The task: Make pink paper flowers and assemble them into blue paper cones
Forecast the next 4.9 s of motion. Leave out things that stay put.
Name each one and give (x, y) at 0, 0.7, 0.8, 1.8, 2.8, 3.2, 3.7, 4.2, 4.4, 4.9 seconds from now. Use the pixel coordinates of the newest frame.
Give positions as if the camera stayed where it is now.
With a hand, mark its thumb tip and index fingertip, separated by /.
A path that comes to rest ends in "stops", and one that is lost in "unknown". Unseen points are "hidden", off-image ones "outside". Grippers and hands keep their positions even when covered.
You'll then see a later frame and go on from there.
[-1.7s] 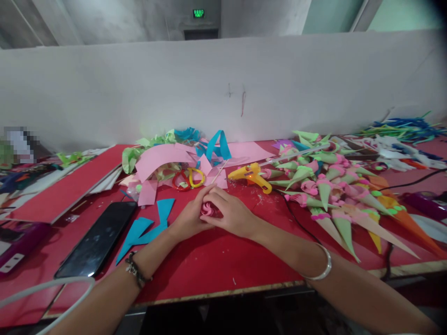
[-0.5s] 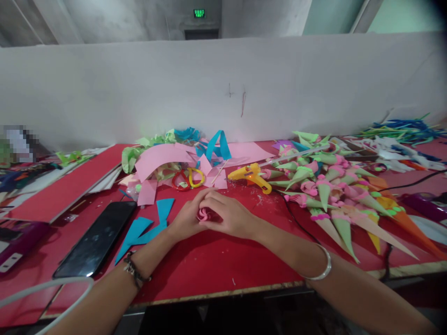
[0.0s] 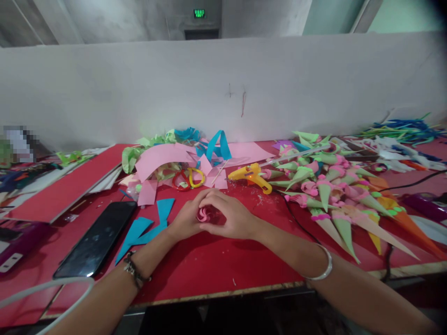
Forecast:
left hand: (216, 222)/(215, 191) (211, 222)/(216, 205) (211, 223)/(215, 210) (219, 223)/(220, 206) (218, 223)/(219, 210) (218, 224)/(220, 211) (217, 223)/(219, 212) (217, 219)/(218, 213) (215, 219)/(218, 209) (212, 215)/(210, 199)
right hand: (202, 227)/(200, 212) (206, 216)/(202, 215) (205, 215)/(203, 216) (211, 205)/(209, 209) (212, 209)/(210, 211) (212, 209)/(211, 212) (211, 206)/(210, 210) (212, 198)/(215, 201) (212, 197)/(218, 207) (205, 218)/(199, 204)

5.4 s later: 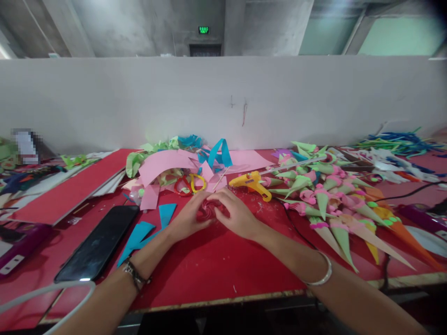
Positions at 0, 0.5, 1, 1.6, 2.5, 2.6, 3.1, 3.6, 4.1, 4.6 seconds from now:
pink paper flower: (208, 210) (212, 207) (211, 207) (211, 206) (211, 213) (211, 216) (212, 220) (214, 223) stops
left hand: (211, 217)/(216, 198) (210, 210)/(211, 192) (211, 212)/(212, 195) (210, 213)/(208, 206) (212, 217)/(209, 215) (211, 216)/(207, 217) (206, 205)/(205, 215) (200, 201)/(192, 214) (166, 173)/(168, 165) (170, 213)/(168, 206)
right hand: (217, 209)/(207, 203) (219, 206)/(214, 205) (219, 208)/(212, 206) (218, 208)/(212, 206) (214, 215)/(207, 205) (213, 217)/(207, 209) (220, 210)/(222, 215) (218, 207)/(220, 208) (222, 205)/(227, 210) (222, 204)/(226, 208)

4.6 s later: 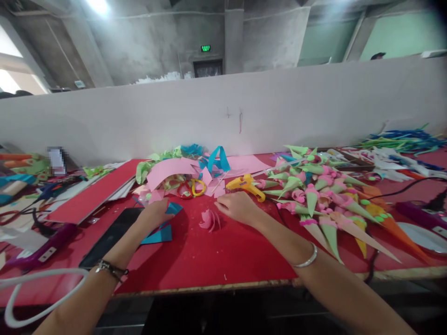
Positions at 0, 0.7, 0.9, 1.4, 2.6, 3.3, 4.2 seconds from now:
blue paper cone: (172, 209) (197, 190) (200, 193) (215, 210) (191, 198) (188, 189) (194, 191)
yellow hot glue gun: (245, 184) (245, 184) (245, 184) (245, 184) (243, 184) (235, 170) (223, 180)
left hand: (173, 214)/(172, 207) (207, 194)/(204, 187) (207, 201)/(207, 193) (210, 206)/(219, 198) (199, 198)/(193, 195) (194, 193)/(192, 192) (194, 196)/(193, 187)
right hand: (217, 203)/(221, 208) (213, 203)/(206, 186) (213, 207)/(204, 196) (206, 220)/(199, 200) (249, 195)/(257, 190) (228, 186)/(239, 177) (226, 195)/(229, 188)

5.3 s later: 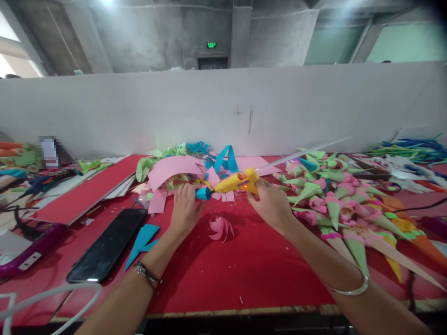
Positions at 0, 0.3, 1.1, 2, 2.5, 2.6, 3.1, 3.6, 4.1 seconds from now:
left hand: (199, 199)/(200, 190) (200, 199)/(201, 191) (204, 200)/(202, 199) (206, 205)/(207, 196) (206, 207)/(208, 196) (206, 207)/(208, 195) (206, 206)/(207, 201) (201, 204)/(202, 197) (200, 204)/(206, 198)
right hand: (250, 191)/(249, 181) (242, 192)/(250, 180) (251, 190)/(251, 181) (241, 192)/(248, 178) (248, 192)/(247, 181) (248, 192)/(247, 182) (247, 195)/(243, 183) (250, 194)/(244, 182) (236, 202)/(240, 185)

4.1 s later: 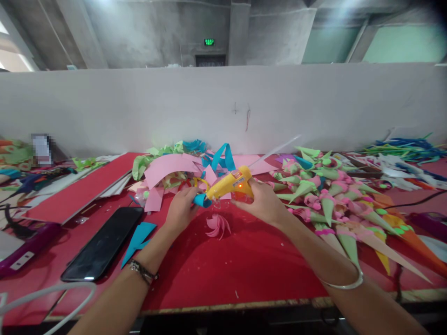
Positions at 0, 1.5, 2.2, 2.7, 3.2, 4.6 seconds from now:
blue paper cone: (201, 200) (201, 198) (204, 202) (201, 198) (191, 192) (196, 198)
yellow hot glue gun: (233, 183) (235, 182) (231, 185) (233, 187) (251, 177) (259, 188)
left hand: (197, 201)/(203, 195) (203, 204)/(203, 205) (205, 207)/(208, 204) (200, 203)/(203, 200) (193, 198)/(190, 187) (200, 204)/(194, 199)
right hand: (233, 199)/(238, 183) (243, 190)/(242, 177) (242, 194)/(238, 181) (246, 194)/(239, 182) (252, 188)/(260, 179) (249, 202)/(256, 208)

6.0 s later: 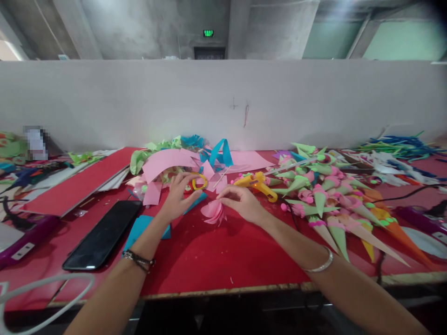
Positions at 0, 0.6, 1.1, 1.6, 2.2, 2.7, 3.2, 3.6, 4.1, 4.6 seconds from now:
pink paper flower: (213, 212) (212, 217) (206, 230) (209, 206) (212, 212) (212, 214) (216, 207) (219, 199) stops
left hand: (201, 190)/(201, 178) (222, 224)/(224, 222) (202, 238)/(217, 237) (220, 216)/(220, 200) (220, 216)/(217, 207) (218, 221)/(223, 205) (219, 217)/(219, 186) (220, 207)/(218, 190) (217, 199)/(217, 194) (215, 198)/(216, 201)
right hand: (219, 200)/(217, 201) (217, 203)/(214, 204) (215, 211)/(211, 214) (213, 215)/(207, 198) (213, 216)/(205, 214) (214, 221)/(206, 216) (214, 213)/(208, 213) (223, 200)/(219, 197) (222, 201)/(216, 195) (219, 204)/(213, 199)

